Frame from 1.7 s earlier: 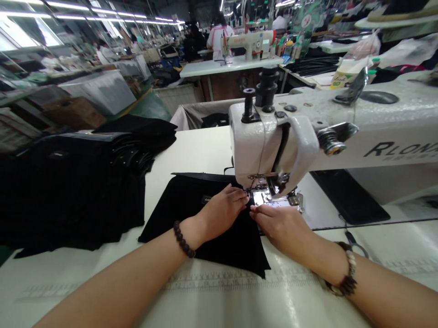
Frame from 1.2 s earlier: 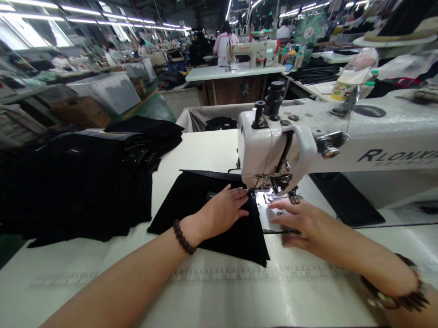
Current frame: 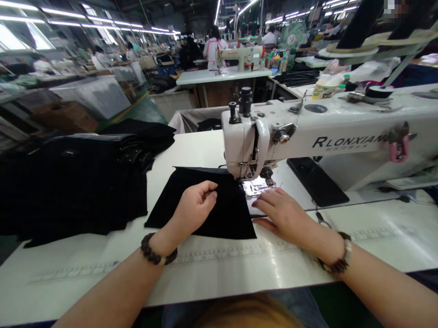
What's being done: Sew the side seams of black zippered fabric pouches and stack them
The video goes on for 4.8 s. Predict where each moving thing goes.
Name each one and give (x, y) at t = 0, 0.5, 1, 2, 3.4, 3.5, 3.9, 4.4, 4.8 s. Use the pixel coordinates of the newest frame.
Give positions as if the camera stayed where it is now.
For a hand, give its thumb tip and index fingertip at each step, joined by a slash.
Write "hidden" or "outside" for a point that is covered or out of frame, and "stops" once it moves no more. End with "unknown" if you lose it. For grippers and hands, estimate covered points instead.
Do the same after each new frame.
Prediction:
left hand: (218, 192)/(220, 195) (219, 192)/(223, 192) (218, 192)/(222, 191) (242, 232)/(252, 225) (249, 240)/(254, 231) (249, 240)/(254, 231) (246, 241)/(253, 231) (248, 236)/(253, 231) (247, 241)/(254, 235)
right hand: (253, 215)/(253, 209) (250, 227)/(244, 215) (245, 230)/(243, 228) (259, 251)/(250, 233) (259, 261)/(251, 250) (259, 259)/(252, 250) (270, 260)/(264, 260) (266, 262)/(257, 247) (260, 262)/(260, 259)

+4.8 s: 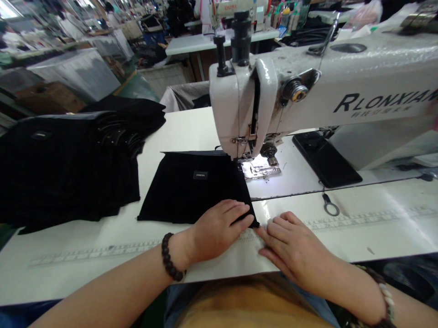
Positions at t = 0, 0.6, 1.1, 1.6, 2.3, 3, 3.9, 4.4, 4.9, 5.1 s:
black zippered fabric pouch: (198, 188) (198, 188) (197, 187) (196, 175) (195, 158) (195, 149) (195, 149) (191, 146) (225, 247) (226, 249)
left hand: (245, 226)/(253, 219) (246, 228)/(253, 221) (244, 222)/(250, 212) (236, 208)/(246, 199) (232, 186)/(238, 185) (234, 170)/(236, 170) (234, 168)/(235, 170) (220, 155)/(225, 156) (222, 200)/(223, 189) (238, 204)/(239, 185)
right hand: (259, 247)/(259, 243) (265, 251)/(256, 229) (258, 249)/(251, 229) (249, 228)/(247, 214) (246, 206)/(243, 188) (243, 200)/(242, 182) (243, 201)/(242, 182) (243, 201)/(242, 183) (251, 197)/(248, 189) (255, 196)/(253, 195)

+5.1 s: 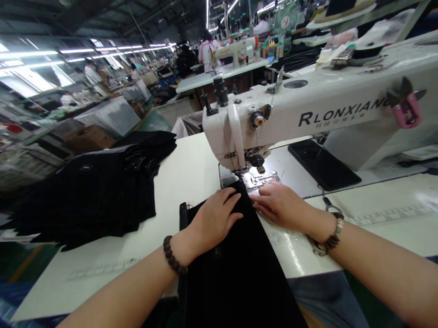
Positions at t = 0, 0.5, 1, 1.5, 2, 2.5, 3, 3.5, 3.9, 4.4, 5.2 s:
black zippered fabric pouch: (233, 257) (230, 253) (230, 247) (227, 246) (224, 243) (220, 240) (219, 262) (217, 260) (226, 256) stops
left hand: (241, 212)/(240, 195) (235, 206)/(239, 191) (237, 209)/(244, 194) (238, 217)/(244, 200) (238, 215)/(242, 197) (256, 289)/(255, 234) (188, 272)/(202, 245) (206, 274)/(224, 249) (253, 324)/(282, 313) (267, 327)/(288, 319) outside/(283, 326)
right hand: (256, 204)/(255, 204) (250, 211)/(244, 200) (253, 216)/(249, 217) (254, 221)/(249, 220) (252, 218)/(246, 215) (269, 269)/(255, 269) (286, 293)/(264, 272) (258, 259)/(254, 222) (281, 318)/(281, 309) (289, 325)/outside (286, 322)/outside

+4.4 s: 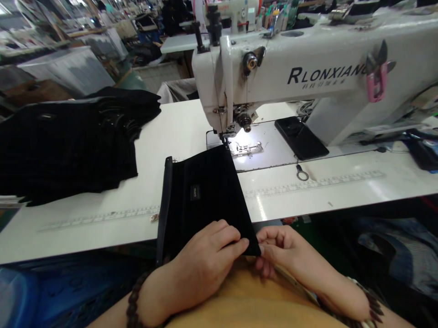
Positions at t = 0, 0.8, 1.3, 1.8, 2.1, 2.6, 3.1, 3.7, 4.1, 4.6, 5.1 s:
black zippered fabric pouch: (207, 202) (206, 203) (202, 199) (201, 196) (197, 180) (197, 159) (197, 142) (195, 129) (194, 126) (193, 126) (179, 149)
left hand: (235, 249)/(252, 243) (243, 258)/(248, 247) (237, 261)/(248, 251) (235, 246)/(238, 247) (228, 227)/(229, 229) (223, 194)/(223, 199) (220, 167)/(222, 171) (217, 149)/(221, 151) (217, 143)/(222, 148) (218, 144)/(225, 146) (195, 159)/(198, 156)
right hand: (252, 246)/(256, 253) (250, 243)/(260, 253) (272, 261)/(251, 256) unknown

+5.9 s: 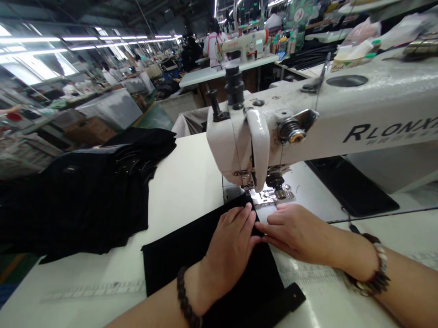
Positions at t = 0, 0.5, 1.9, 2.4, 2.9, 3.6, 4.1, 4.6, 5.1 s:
black zippered fabric pouch: (209, 266) (207, 266) (203, 269) (201, 260) (203, 226) (200, 195) (203, 201) (205, 195) (204, 188)
left hand: (258, 238)/(255, 216) (259, 251)/(254, 224) (258, 313)/(267, 280) (262, 311)/(266, 278) (245, 255)/(256, 235) (240, 205)/(246, 205) (241, 229)/(249, 213) (241, 218)/(247, 207) (239, 207)/(246, 198)
right hand: (261, 238)/(258, 232) (271, 239)/(264, 236) outside/(275, 304) outside/(274, 308) (272, 258)/(267, 264) (258, 206)/(261, 202) (264, 221)/(264, 217) (257, 216)/(255, 208) (256, 204)/(253, 200)

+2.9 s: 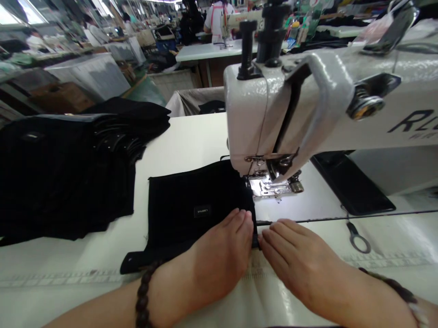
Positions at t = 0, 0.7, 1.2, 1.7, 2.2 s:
black zippered fabric pouch: (198, 215) (197, 181) (200, 188) (202, 183) (201, 174)
left hand: (242, 247)/(255, 227) (240, 196)/(246, 196) (239, 221)/(247, 204) (239, 208)/(246, 198) (238, 198)/(245, 189)
right hand: (274, 254)/(265, 258) (261, 198)/(263, 194) (270, 215)/(266, 209) (257, 208)/(255, 200) (258, 196)/(254, 191)

